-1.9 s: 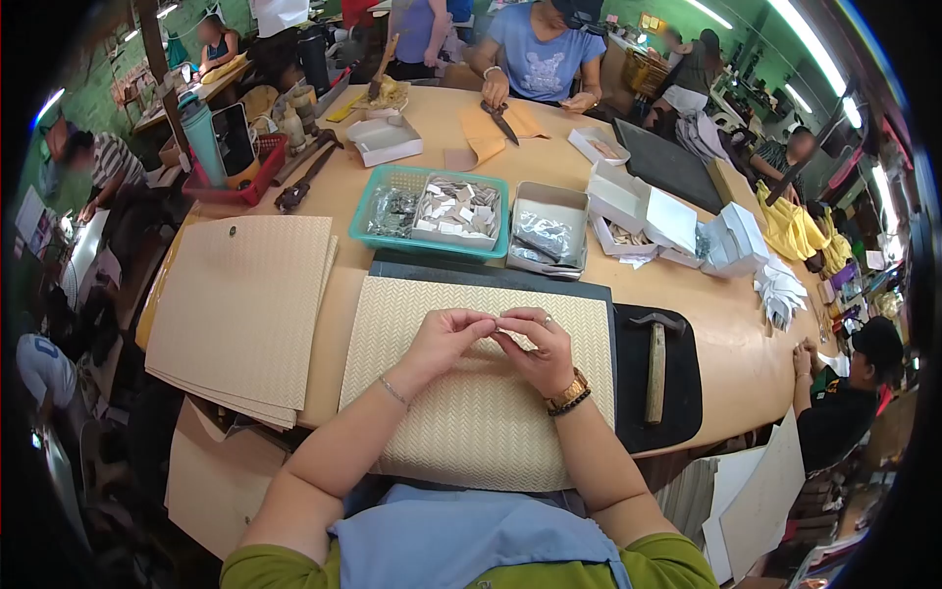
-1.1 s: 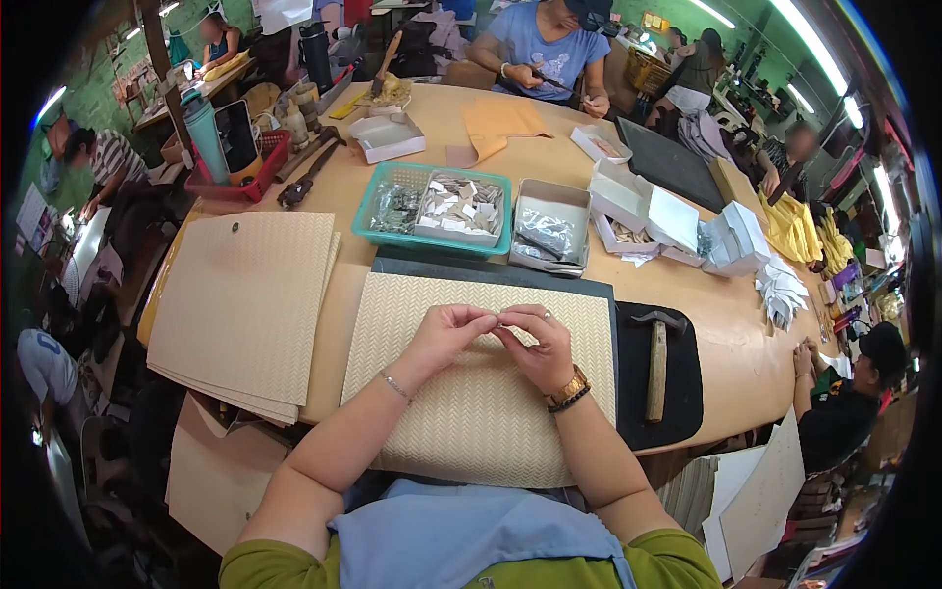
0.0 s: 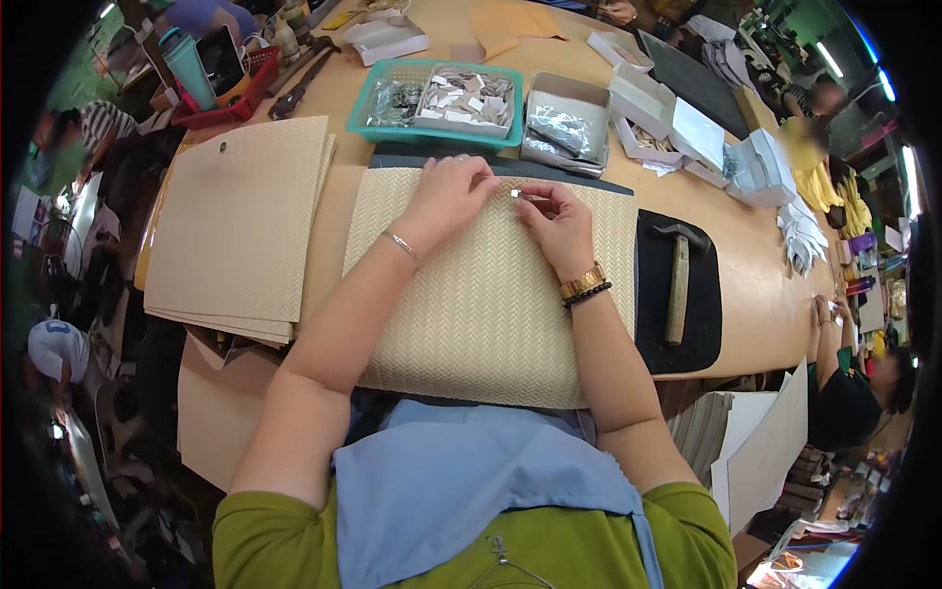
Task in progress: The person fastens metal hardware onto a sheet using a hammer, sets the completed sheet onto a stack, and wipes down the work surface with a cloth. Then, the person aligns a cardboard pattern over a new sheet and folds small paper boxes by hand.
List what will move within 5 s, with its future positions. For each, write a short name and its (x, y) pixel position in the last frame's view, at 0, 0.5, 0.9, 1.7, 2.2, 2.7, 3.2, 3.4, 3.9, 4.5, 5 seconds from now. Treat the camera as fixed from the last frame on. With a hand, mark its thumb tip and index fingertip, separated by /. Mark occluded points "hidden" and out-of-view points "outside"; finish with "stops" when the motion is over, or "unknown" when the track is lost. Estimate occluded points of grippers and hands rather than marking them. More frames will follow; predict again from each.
beige woven sheet with white backing: (489, 289) (488, 285) (489, 285) (487, 283) (486, 319) (489, 319) (505, 318) (505, 317) (493, 320) stops
small metal snap fastener: (515, 193) (524, 186) (516, 191) (504, 188) (497, 288) (501, 286) (504, 285) (504, 284) hidden hidden hidden
small white backing square: hidden hidden hidden hidden hidden hidden hidden (480, 83) (503, 281) (506, 277) (502, 287)
left hand: (492, 187)/(484, 182) (493, 177)/(488, 180) (493, 176)/(490, 183) (498, 184)/(494, 187) (494, 310)/(493, 293) (505, 288)/(502, 285) (477, 100)/(475, 95) (475, 102)/(474, 97) (496, 279)/(500, 271) stops
right hand: (519, 203)/(523, 192) (524, 195)/(528, 186) (520, 201)/(524, 190) (516, 199)/(519, 184) (514, 317)/(509, 297) (514, 326)/(517, 313) (517, 320)/(521, 311) (517, 319)/(521, 313) (520, 316)/(523, 307) (513, 290)/(521, 271) (516, 283)/(527, 279)

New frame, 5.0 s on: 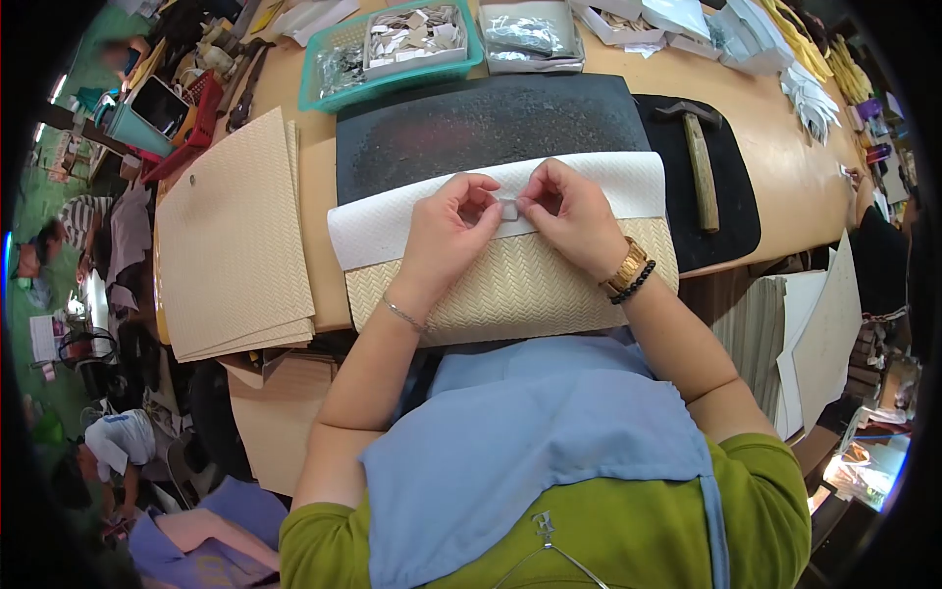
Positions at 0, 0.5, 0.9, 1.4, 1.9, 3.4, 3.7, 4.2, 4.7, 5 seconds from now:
beige woven sheet with white backing: (503, 244) (503, 246) (500, 248) (499, 251) (498, 251) (497, 255) (496, 256) (494, 257) (482, 255) (492, 253)
wooden-handled hammer: (701, 161) (701, 161) (701, 161) (701, 161) (701, 161) (701, 161) (697, 157) (697, 149) (662, 180) (662, 180)
small metal washer: hidden hidden hidden hidden (512, 47) (511, 208) (506, 208) (501, 213) hidden hidden
left hand: (500, 209)/(495, 189) (499, 211)/(494, 183) (499, 209)/(495, 178) (504, 218)/(506, 209) (504, 214)/(503, 209) (505, 219)/(502, 201) (504, 218)/(506, 206) (501, 218)/(499, 208) (493, 221)/(492, 203) (501, 220)/(497, 210)
right hand: (522, 203)/(533, 195) (522, 206)/(533, 201) (523, 203)/(529, 195) (540, 60)/(541, 56) (518, 54)/(513, 50) (559, 161)/(559, 154) (694, 154)/(712, 148) (685, 169)/(705, 155) (457, 277)/(441, 251) (309, 305)/(305, 275)

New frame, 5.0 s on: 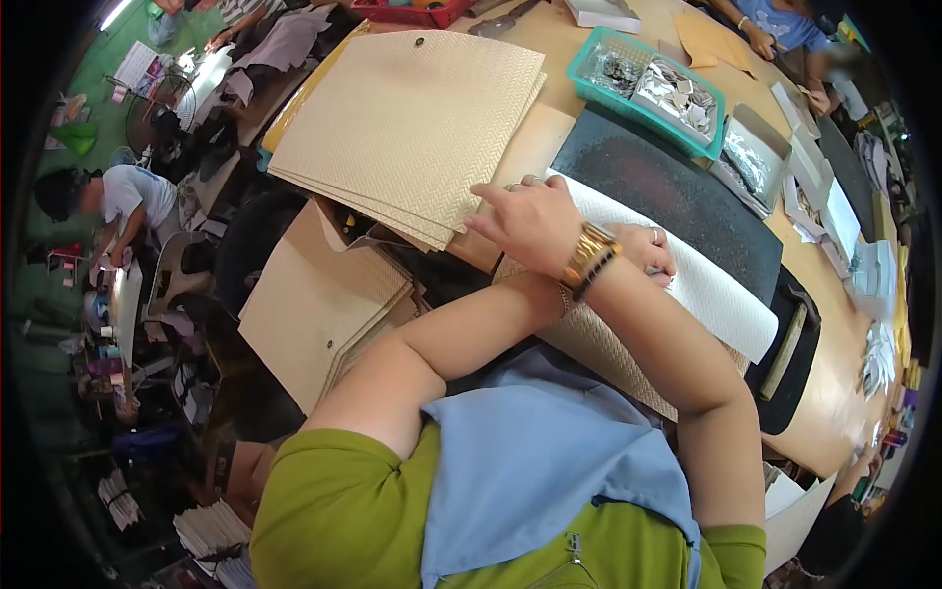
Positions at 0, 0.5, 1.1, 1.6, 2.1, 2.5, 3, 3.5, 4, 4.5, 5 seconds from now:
beige woven sheet with white backing: (640, 302) (629, 294) (647, 307) (644, 309) (643, 306) (646, 309) (647, 311) (671, 318) (647, 278) (450, 121) (406, 121)
wooden-handled hammer: (787, 342) (787, 342) (802, 355) (723, 341) (714, 329) (711, 299) (735, 331) (808, 363) stops
small metal snap fastener: hidden hidden hidden hidden hidden hidden hidden hidden (667, 189) (564, 114) (418, 49)
left hand: (665, 284)/(666, 275) (663, 282)/(660, 272) (666, 285)/(669, 273) (663, 281)/(666, 272) (662, 283)/(663, 274) (661, 296)/(686, 223) (653, 305)/(685, 241) (694, 253)/(709, 226) (567, 168)/(558, 172) (341, 32)/(317, 8) (367, 138)/(327, 112)
right hand: (480, 227)/(489, 201) (636, 194)/(646, 151) (790, 348)/(797, 341) (702, 375)/(733, 333) (703, 365)/(733, 320) (711, 348)/(725, 293) (724, 366)/(751, 327) (788, 378)/(799, 371) stops

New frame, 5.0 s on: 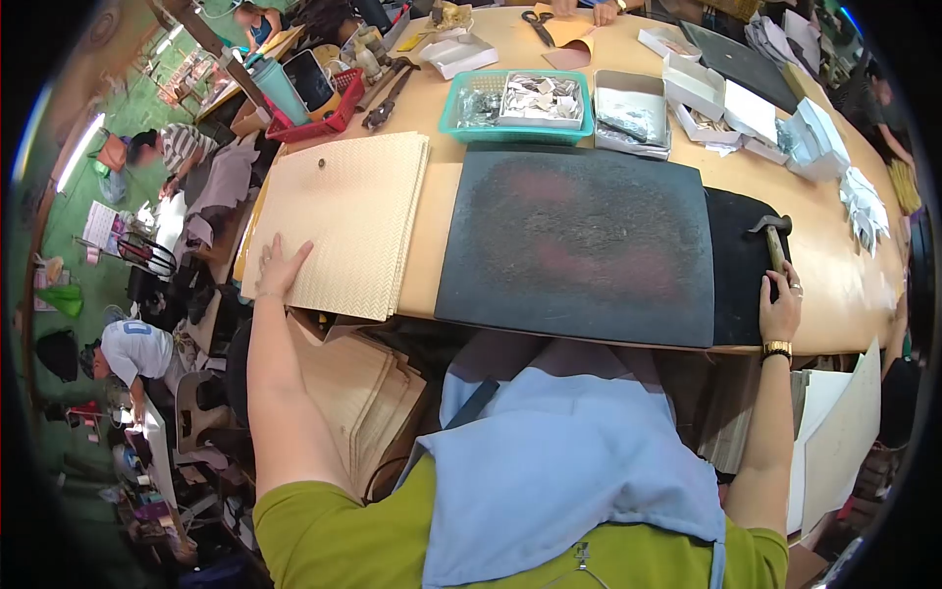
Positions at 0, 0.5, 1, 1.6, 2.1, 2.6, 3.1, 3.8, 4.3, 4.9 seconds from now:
beige woven sheet with white backing: (339, 221) (337, 221) (332, 223) (294, 260) (274, 293) (287, 376) (286, 366) (247, 374) (327, 389) hidden
stack of beige woven sheets: (341, 227) (341, 227) (336, 226) (309, 263) (297, 314) (282, 382) (273, 376) (229, 392) (323, 404) (309, 387)
small metal snap fastener: (321, 162) (321, 162) (321, 162) hidden hidden (312, 261) (335, 313) (350, 232) hidden hidden
left hand: (312, 246)/(275, 234) (364, 224)/(317, 194) (401, 229)/(388, 187) (349, 259)/(339, 239) (257, 359)/(254, 338) (283, 459)/(277, 418) (277, 393)/(294, 351) (224, 432)/(232, 402) (324, 459)/(336, 451) (317, 382)/(312, 395)
right hand: (769, 280)/(772, 273) (769, 280)/(772, 273) (768, 279)/(772, 273) (688, 233)/(687, 213) (354, 223)/(341, 264) (283, 288)/(279, 282) (221, 379)/(217, 373) (217, 310)/(223, 286) (209, 296)/(213, 268) (610, 277)/(600, 251)

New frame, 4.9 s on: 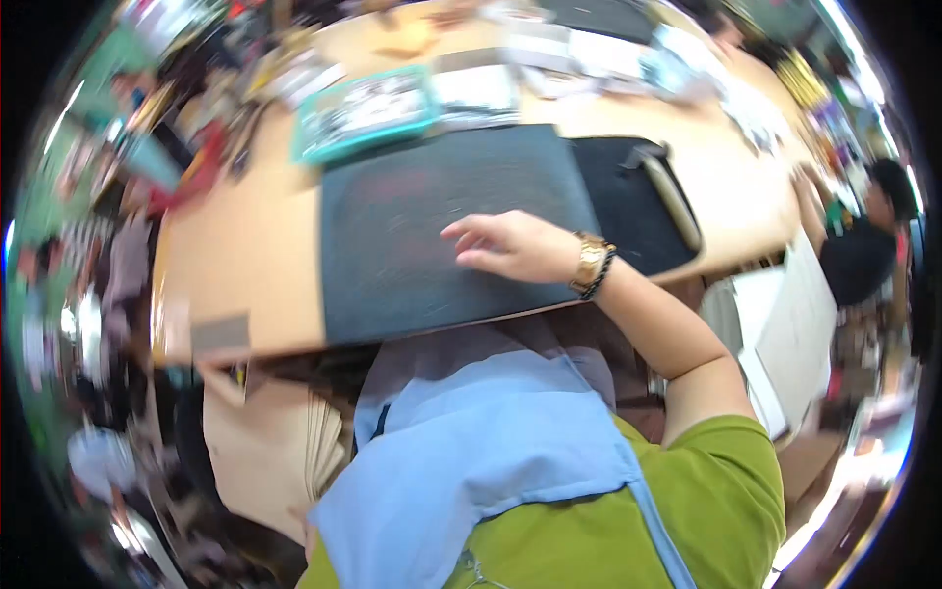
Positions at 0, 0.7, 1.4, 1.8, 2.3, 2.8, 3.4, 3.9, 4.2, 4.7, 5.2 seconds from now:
wooden-handled hammer: (665, 191) (665, 191) (666, 189) (667, 178) (481, 213) (649, 175) (654, 188) stops
left hand: (258, 443)/(260, 457) (375, 180)/(343, 132) (484, 218)/(480, 179) (481, 215)/(477, 183) (484, 259)/(485, 224) (314, 202)/(308, 187) (290, 195)/(278, 190) (291, 196)/(279, 190) (298, 196)/(281, 182) (310, 160)/(301, 140) (255, 161)/(242, 146)
right hand: (468, 258)/(452, 235) (767, 312)/(794, 315) (680, 236)/(700, 207) (659, 187)/(674, 190) (495, 245)/(494, 198) (651, 184)/(661, 167) outside (510, 189)/(509, 146) (515, 204)/(516, 171) (516, 191)/(515, 169) (512, 174)/(517, 166)

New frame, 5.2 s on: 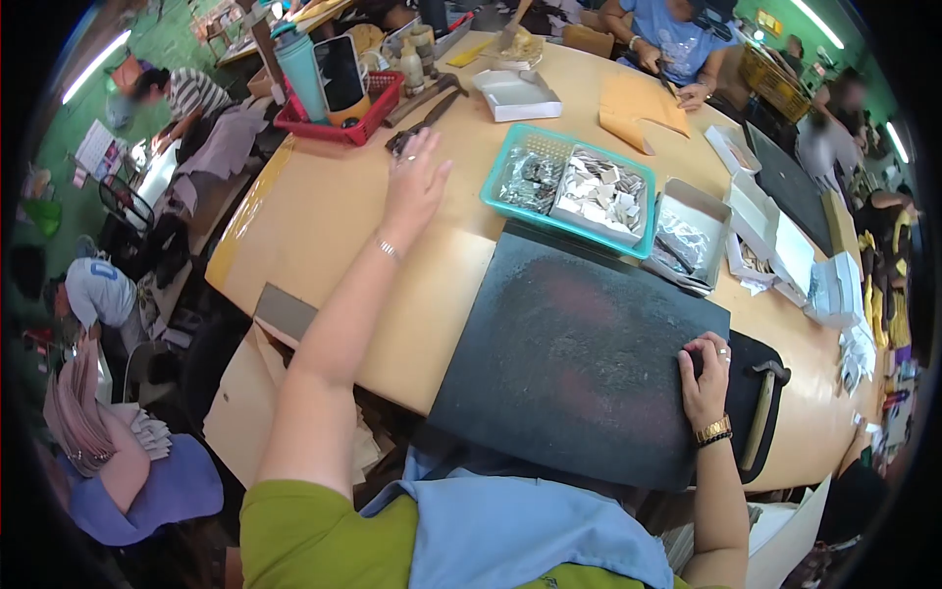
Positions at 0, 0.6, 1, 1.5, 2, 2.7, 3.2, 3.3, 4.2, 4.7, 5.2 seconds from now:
open white paper box: (752, 214) (752, 214) (752, 214) (752, 214) (752, 214) (795, 249) (822, 293) stops
white paper box lid: (792, 255) (792, 255) (792, 255) (792, 255) (792, 255) (792, 255) (790, 251) (790, 251) (772, 219) (759, 213) (780, 214)
left hand: (445, 166)/(435, 136) (650, 320)/(649, 263) (716, 387)/(722, 313) (730, 493)/(755, 446) (650, 442)/(662, 426) (602, 416)/(612, 412) (605, 417)/(615, 412) stops
right hand: (684, 356)/(691, 350) (667, 392)/(671, 310) (737, 409)/(742, 332) (777, 356)/(768, 313) (757, 285)/(759, 272) (782, 271)/(783, 260) (803, 273)/(806, 279) (802, 272)/(804, 280) (776, 277)/(783, 272) (754, 281)/(760, 276) (761, 279)/(773, 275)

